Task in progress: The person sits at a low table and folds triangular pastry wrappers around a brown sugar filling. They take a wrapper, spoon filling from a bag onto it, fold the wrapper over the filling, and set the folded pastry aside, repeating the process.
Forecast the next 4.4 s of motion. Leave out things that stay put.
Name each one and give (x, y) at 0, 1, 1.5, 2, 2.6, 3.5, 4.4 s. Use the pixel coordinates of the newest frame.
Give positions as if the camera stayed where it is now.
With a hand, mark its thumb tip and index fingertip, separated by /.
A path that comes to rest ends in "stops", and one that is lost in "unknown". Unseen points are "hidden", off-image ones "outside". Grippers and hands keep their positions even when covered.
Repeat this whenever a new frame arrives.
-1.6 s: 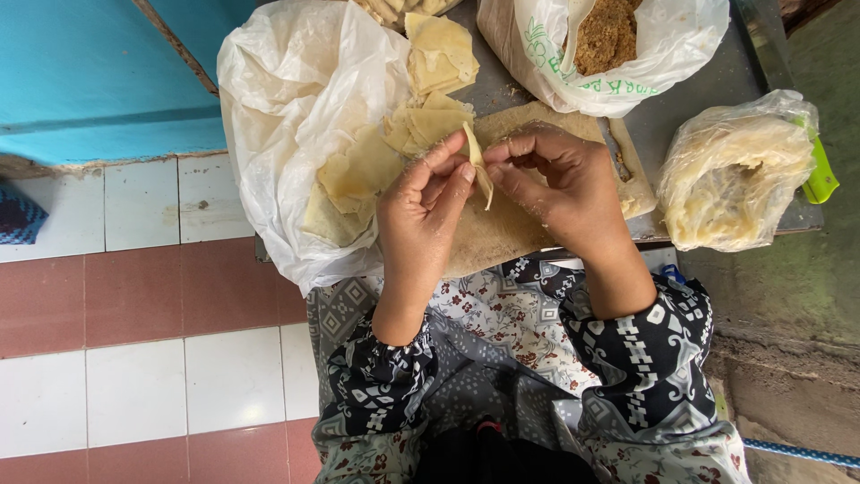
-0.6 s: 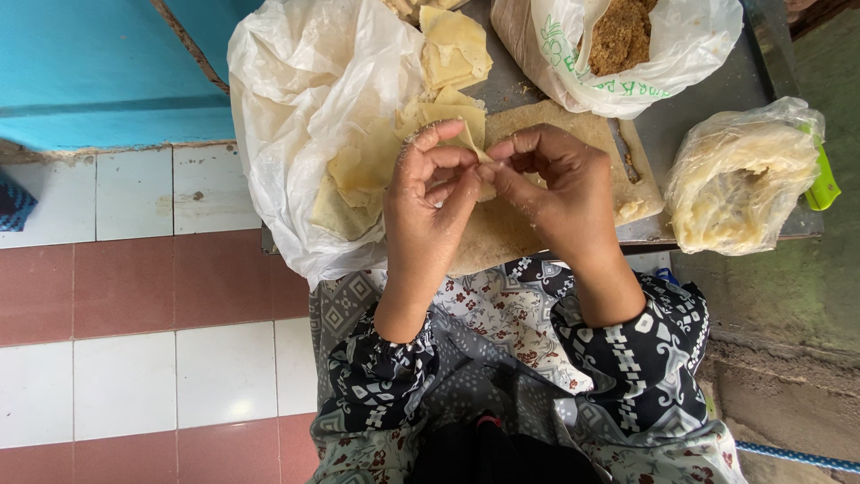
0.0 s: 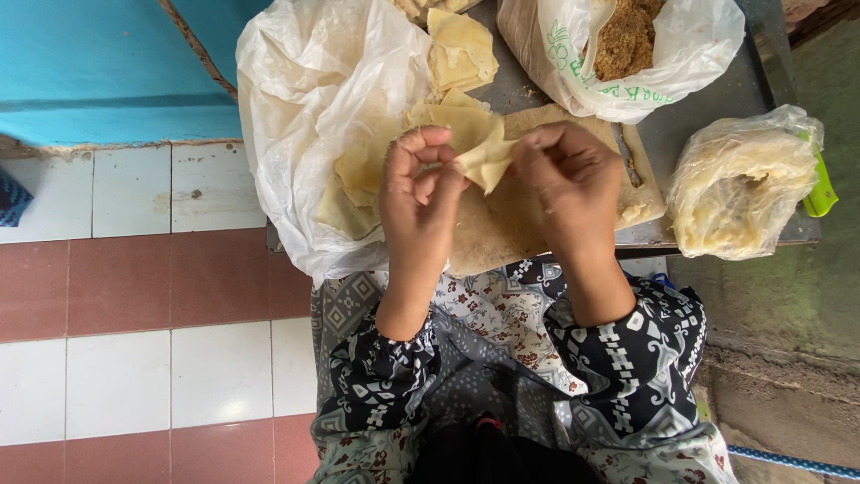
triangular pastry wrapper: (486, 157) (539, 225) (543, 205) (559, 243) (562, 211) (532, 210) (521, 200)
left hand: (457, 164)/(444, 132) (518, 216)/(508, 173) (525, 190)/(522, 142) (560, 206)/(570, 154) (536, 221)/(532, 163) (520, 212)/(512, 174) (510, 186)/(501, 187)
right hand: (523, 147)/(522, 142) (555, 209)/(553, 173) (746, 263)/(755, 240) (696, 278)/(711, 259) (634, 264)/(628, 238) (584, 215)/(549, 166) (596, 75)/(641, 34)

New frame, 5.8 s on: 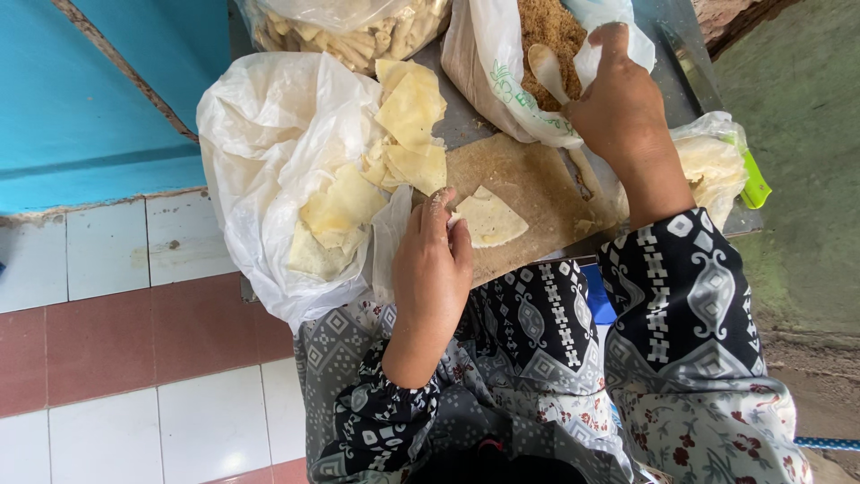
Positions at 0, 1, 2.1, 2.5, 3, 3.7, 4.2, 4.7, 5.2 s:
white plastic spoon: (550, 75) (571, 56) (592, 83) (592, 86) (580, 72) (516, 220) (513, 226) stops
right hand: (581, 103)/(599, 35) (615, 29)/(605, 42) (645, 68)/(634, 76) (655, 75)/(641, 83) (628, 57)/(618, 65) (573, 215)/(559, 213) (564, 232)/(555, 228) (565, 235)/(557, 228) (563, 240)/(559, 234)

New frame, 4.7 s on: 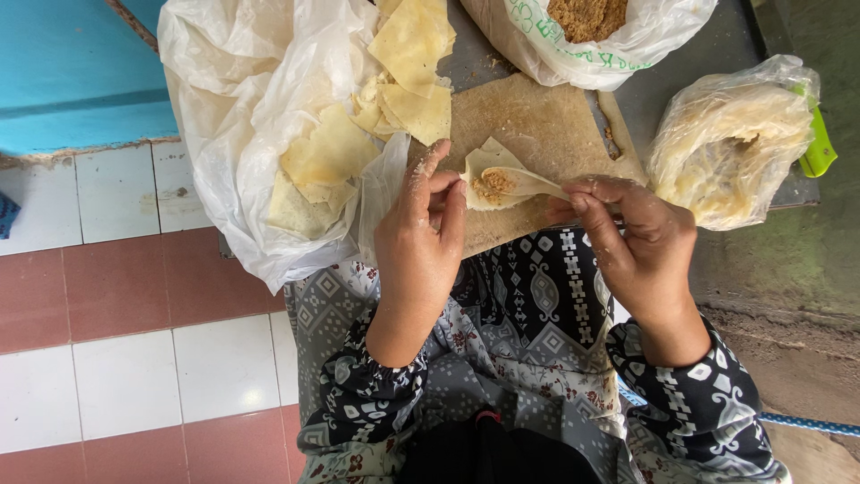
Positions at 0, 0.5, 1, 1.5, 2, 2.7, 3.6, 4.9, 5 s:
white plastic spoon: (520, 184) (514, 188) (582, 27) (574, 32) stops
left hand: (461, 186)/(445, 144) (462, 186)/(446, 144) (486, 190)/(477, 134) (477, 184)/(473, 169) (480, 187)/(469, 173) (477, 197)/(481, 181) (489, 213)/(483, 205) (479, 198)/(466, 191) (483, 199)/(477, 189)
right hand: (577, 199)/(569, 190) (574, 205)/(570, 197) outside (595, 97)/(612, 64) (532, 163)/(549, 96) (522, 211)/(513, 172) (511, 215)/(537, 173) (498, 211)/(515, 167) (499, 212)/(516, 162)

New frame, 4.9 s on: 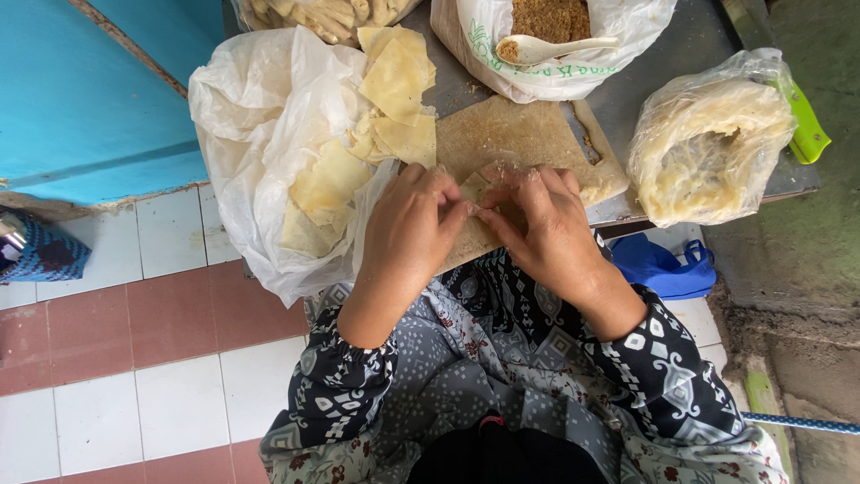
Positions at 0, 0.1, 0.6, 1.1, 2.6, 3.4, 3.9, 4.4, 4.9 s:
triangular pastry wrapper: (474, 196) (478, 193) (471, 191) (474, 193) (465, 177) hidden hidden hidden hidden
triangular pastry wrapper: (398, 73) (398, 73) (398, 73) (398, 73) (398, 73) (398, 73) (393, 64) (470, 191) (519, 213)
left hand: (465, 206)/(453, 200) (468, 206)/(462, 198) (466, 220)/(462, 201) (464, 236)/(461, 205) (335, 285)/(301, 214) (277, 241)/(250, 186) (355, 179)/(330, 139) (458, 197)/(461, 161) (517, 201)/(517, 186)
right hand: (485, 217)/(493, 174) (486, 217)/(494, 170) (483, 225)/(493, 178) (481, 215)/(486, 195) (477, 186)/(470, 104) outside (396, 52)/outside (506, 194)/(560, 107) (623, 247)/(627, 205)

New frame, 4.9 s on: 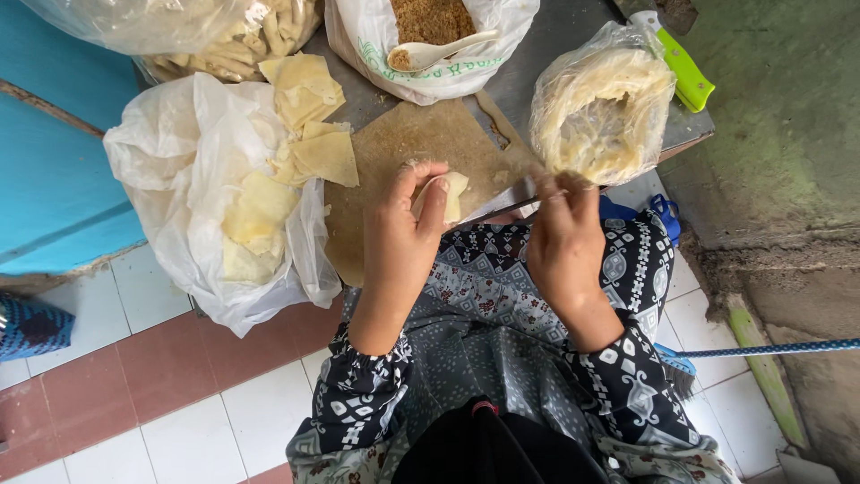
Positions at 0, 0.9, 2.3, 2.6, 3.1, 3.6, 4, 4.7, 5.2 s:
triangular pastry wrapper: (447, 196) (420, 187) (421, 182) stops
white plastic spoon: (430, 52) (430, 52) (435, 49) (430, 29) (446, 178) (428, 195) (470, 47) outside outside
left hand: (434, 186)/(433, 172) (388, 208)/(374, 196) (395, 198)/(381, 182) (394, 199)/(380, 179) (396, 199)/(378, 172) (398, 196)/(377, 165) stops
right hand: (544, 209)/(534, 171) (473, 195)/(433, 168) (462, 46)/(459, 38) (460, 27)/(456, 20) (479, 169)/(477, 164) (469, 215)/(456, 199) (522, 57)/(516, 59) outside outside

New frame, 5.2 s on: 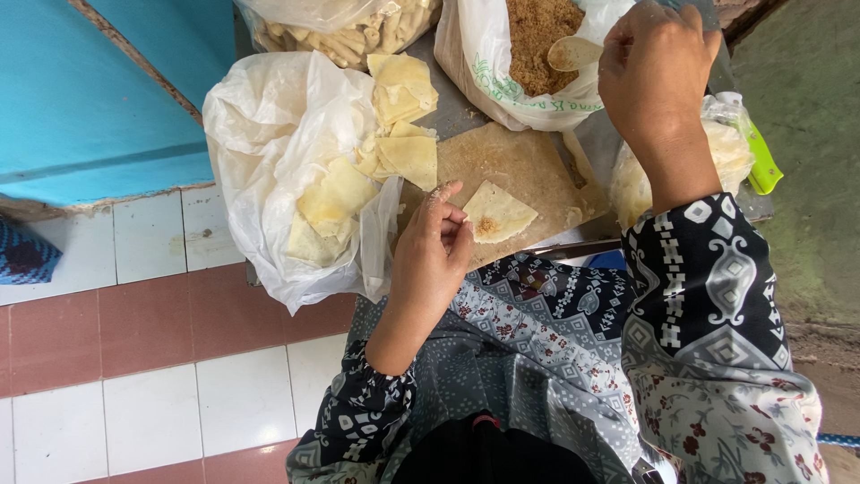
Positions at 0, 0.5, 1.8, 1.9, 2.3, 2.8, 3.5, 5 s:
white plastic spoon: (578, 54) (558, 58) (512, 223) (521, 215) (524, 38) (537, 39) stops
left hand: (468, 226)/(457, 184) (469, 227)/(457, 183) (470, 226)/(455, 179) (470, 226)/(456, 179) (479, 230)/(469, 182) (478, 231)/(472, 213) (483, 232)/(480, 205) (487, 233)/(475, 223)
right hand: (630, 52)/(619, 56) (604, 53)/(600, 54) (552, 226)/(556, 221) (559, 215)/(563, 212) (571, 47)/(563, 38) (529, 215)/(538, 208) (496, 212)/(499, 200) (507, 235)/(503, 215)

